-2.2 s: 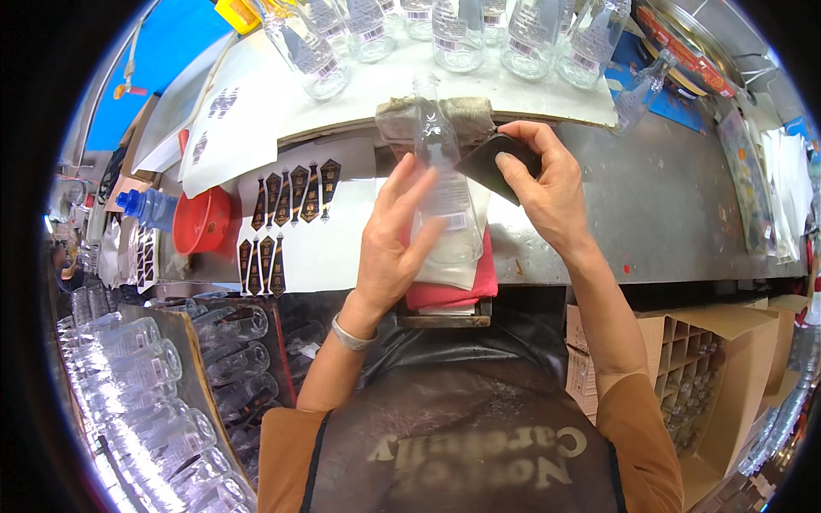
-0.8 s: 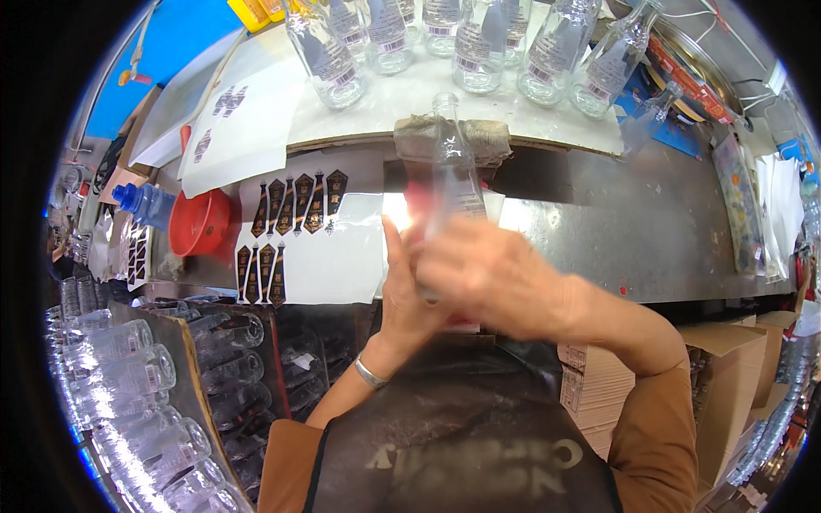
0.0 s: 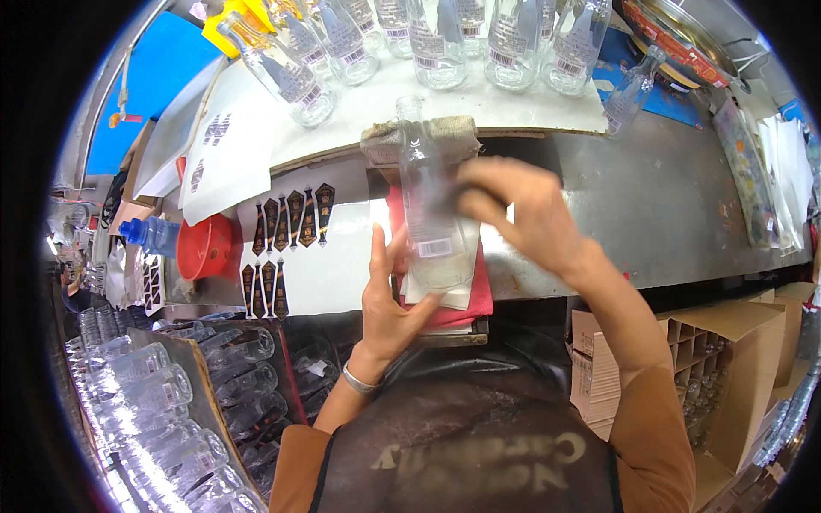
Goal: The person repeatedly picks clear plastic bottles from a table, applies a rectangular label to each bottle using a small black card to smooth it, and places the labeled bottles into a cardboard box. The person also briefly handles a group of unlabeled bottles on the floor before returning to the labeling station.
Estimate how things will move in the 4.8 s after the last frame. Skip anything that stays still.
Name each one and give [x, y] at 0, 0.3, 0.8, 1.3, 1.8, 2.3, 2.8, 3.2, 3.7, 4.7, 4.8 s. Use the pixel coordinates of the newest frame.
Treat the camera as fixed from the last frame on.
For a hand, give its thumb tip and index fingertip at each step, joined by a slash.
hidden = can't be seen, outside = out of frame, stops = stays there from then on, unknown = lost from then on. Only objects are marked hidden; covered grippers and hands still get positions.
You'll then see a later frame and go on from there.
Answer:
clear bottle: [430, 205] [433, 207] [434, 199] [470, 233] [651, 152] [628, 122] stops
small black card: [459, 200] [446, 222] [425, 260] [571, 208] [670, 177] hidden hidden hidden hidden hidden hidden
left hand: [438, 290]/[372, 222] [452, 286]/[373, 219] [409, 289]/[356, 222] [438, 227]/[442, 190] [477, 279]/[473, 223] [475, 268]/[477, 218] [498, 288]/[509, 243] [492, 301]/[504, 255] [507, 314]/[507, 269] [427, 245]/[390, 195] [431, 259]/[406, 208]
right hand: [469, 202]/[464, 175] [433, 162]/[432, 145] [441, 264]/[439, 249] [469, 177]/[473, 127] [666, 114]/[675, 120] [647, 102]/[675, 89] [715, 323]/[724, 324] [701, 311]/[710, 308] [713, 335]/[724, 335] [465, 247]/[463, 225] [458, 258]/[459, 226]

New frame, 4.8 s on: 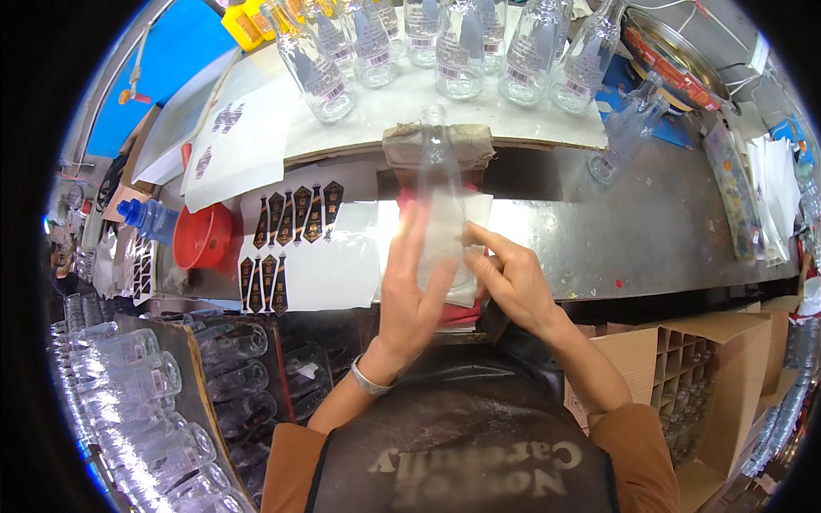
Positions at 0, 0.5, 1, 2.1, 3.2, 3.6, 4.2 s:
black and gold tie-shaped label: [332, 203] [332, 203] [331, 220] [345, 295] [457, 238] [448, 238] [450, 229]
left hand: [442, 258]/[420, 208] [455, 250]/[423, 203] [368, 279]/[331, 244] [362, 313]/[360, 296] [446, 247]/[453, 207] [445, 221]/[448, 172] [435, 245]/[421, 197]
right hand: [466, 258]/[467, 230] [472, 268]/[478, 226] [515, 256]/[508, 237] [517, 272]/[514, 255] [484, 243]/[481, 216] [454, 232]/[464, 210] [472, 233]/[468, 213]

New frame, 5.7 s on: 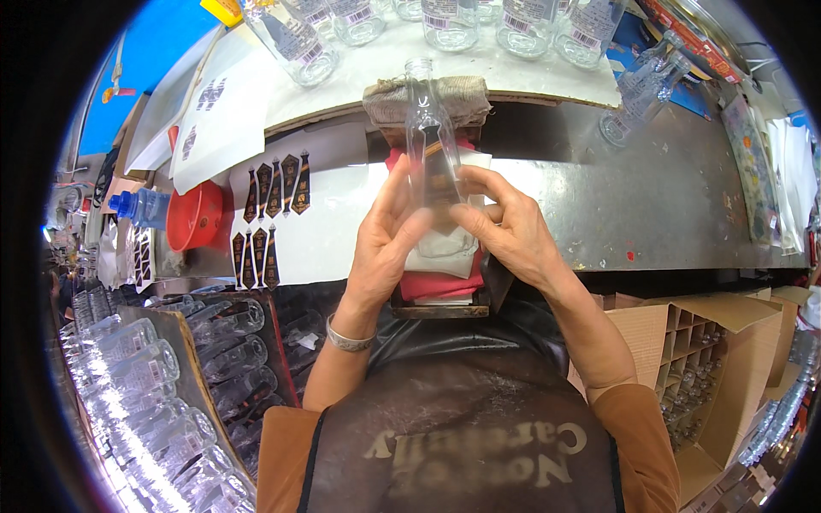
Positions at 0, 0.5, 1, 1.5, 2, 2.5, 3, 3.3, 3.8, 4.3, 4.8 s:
small black card: hidden [531, 215] [508, 182] [454, 96] [440, 99] [480, 109] [488, 191] [496, 188] [484, 133] [429, 267] [447, 169]
black and gold tie-shaped label: [439, 182] [443, 197] [441, 202] [446, 206] [444, 205] [442, 203] [445, 207] [446, 205] [448, 197] [455, 192] [438, 200]
left hand: [428, 213]/[408, 158] [422, 199]/[397, 141] [433, 182]/[426, 125] [438, 185]/[389, 111] [432, 181]/[377, 113] [405, 119]/[423, 139] [407, 121]/[438, 141] [408, 123]/[442, 142] [409, 196]/[386, 147] [451, 267]/[394, 168] [441, 266]/[389, 171]
right hand: [455, 212]/[461, 176] [536, 156]/[513, 159] [512, 174]/[510, 147] [458, 94]/[441, 65] [443, 100]/[418, 78] [499, 88]/[487, 79] [427, 112]/[453, 159] [435, 114]/[453, 161] [487, 124]/[475, 103] [448, 246]/[432, 233] [465, 195]/[455, 176]

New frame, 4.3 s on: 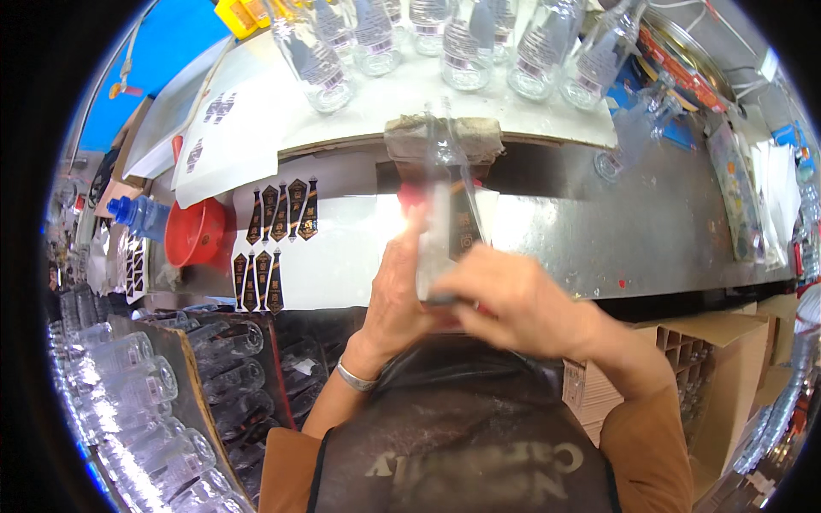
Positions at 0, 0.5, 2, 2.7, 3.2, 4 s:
small black card: [445, 298] [462, 206] [531, 257] hidden hidden hidden
black and gold tie-shaped label: [463, 227] [447, 234] [440, 221] [457, 217] stops
transparent barcode label: [219, 109] [219, 109] [219, 109] [215, 110] [254, 138] [241, 149]
left hand: [458, 298]/[412, 203] [449, 297]/[405, 205] [480, 285]/[413, 195] [253, 116]/[220, 114] [308, 164]/[277, 140] [287, 182]/[246, 143]
right hand: [463, 278]/[449, 265] [477, 231]/[469, 213] [526, 215]/[500, 234] [517, 259]/[521, 238] [518, 257]/[518, 236] [520, 269]/[521, 248]

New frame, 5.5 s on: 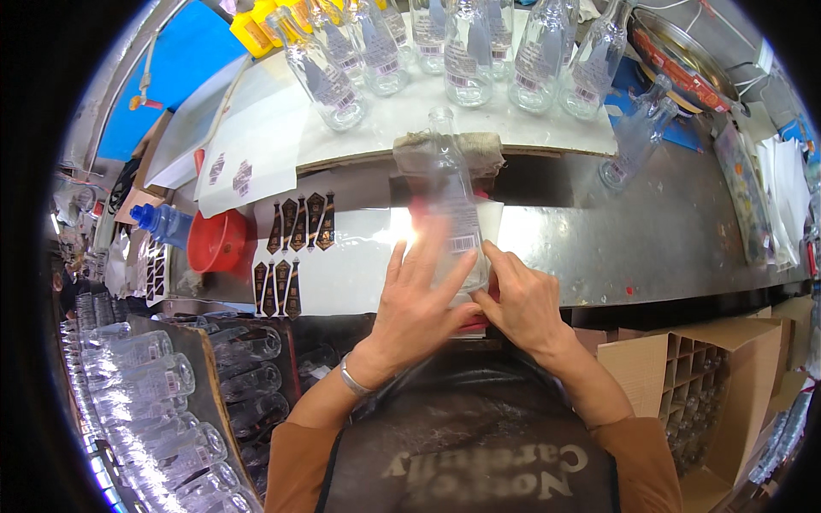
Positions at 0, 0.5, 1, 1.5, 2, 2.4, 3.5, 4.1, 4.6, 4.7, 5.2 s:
small black card: hidden [523, 296] [508, 297] [523, 224] [473, 163] [424, 177] [485, 175] [494, 211] [549, 281] [545, 283] [591, 289]
clear bottle: [454, 208] [455, 210] [454, 210] [455, 210] [457, 212] [460, 228] [454, 215] [455, 212] [447, 242] [395, 193] hidden
transparent barcode label: [459, 224] [464, 229] [461, 232] [462, 232] [448, 234] [450, 236] [468, 226] [464, 230] [466, 260] [417, 212] hidden
left hand: [471, 298]/[471, 244] [440, 234]/[446, 188] [450, 243]/[451, 198] [454, 245]/[452, 199] [462, 258]/[415, 187] [482, 293]/[403, 213] [467, 296]/[429, 221] [415, 199]/[420, 180] [431, 185]/[438, 160] [359, 133]/[371, 113] [299, 16]/[310, 7]
right hand: [477, 291]/[485, 242] [491, 239]/[489, 215] [472, 244]/[476, 213] [533, 208]/[520, 198] [482, 162]/[477, 137] [448, 181]/[446, 175] [491, 196]/[486, 174] [483, 223]/[482, 206] [561, 278]/[560, 267] [559, 279]/[558, 268] [582, 291]/[576, 276]

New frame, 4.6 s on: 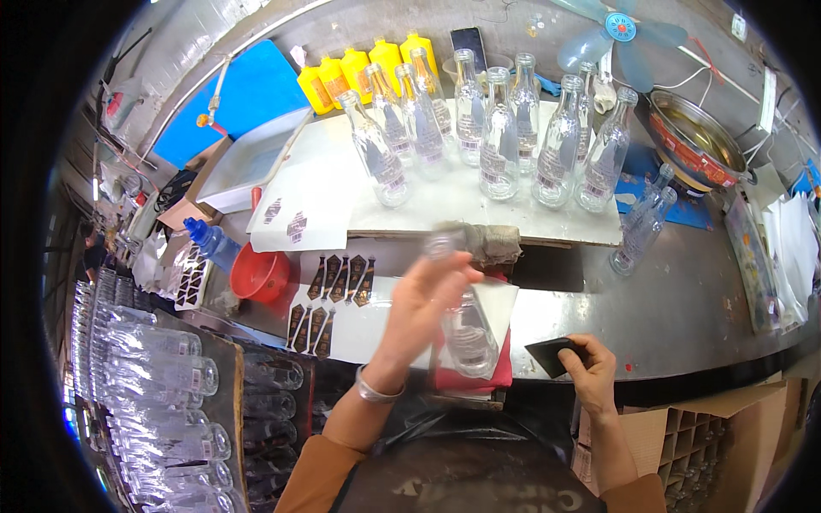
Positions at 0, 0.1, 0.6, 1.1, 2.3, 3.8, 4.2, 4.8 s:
small black card: [550, 355] [547, 357] [589, 364] hidden hidden hidden hidden hidden
clear bottle: [464, 314] [428, 270] hidden hidden hidden hidden hidden hidden
transparent barcode label: [468, 323] [441, 290] hidden hidden hidden hidden hidden hidden
clear bottle: hidden hidden hidden hidden [505, 290] [487, 289] [486, 290] [478, 292]
black and gold tie-shaped label: [364, 285] hidden hidden hidden hidden [366, 314] [369, 337] [390, 346]
left hand: [456, 268]/[464, 248] [406, 222]/[416, 205] [363, 100]/[372, 91] [398, 112]/[372, 84] [504, 345]/[494, 282] [405, 374]/[378, 332] [386, 379]/[375, 345] [382, 351]/[395, 340]
right hand: [561, 353]/[562, 344] [560, 354]/[560, 345] [580, 365]/[576, 353] [717, 437]/[726, 437] [579, 267]/[575, 240] [518, 351]/[524, 318] [494, 363]/[506, 314] [484, 366]/[502, 317]

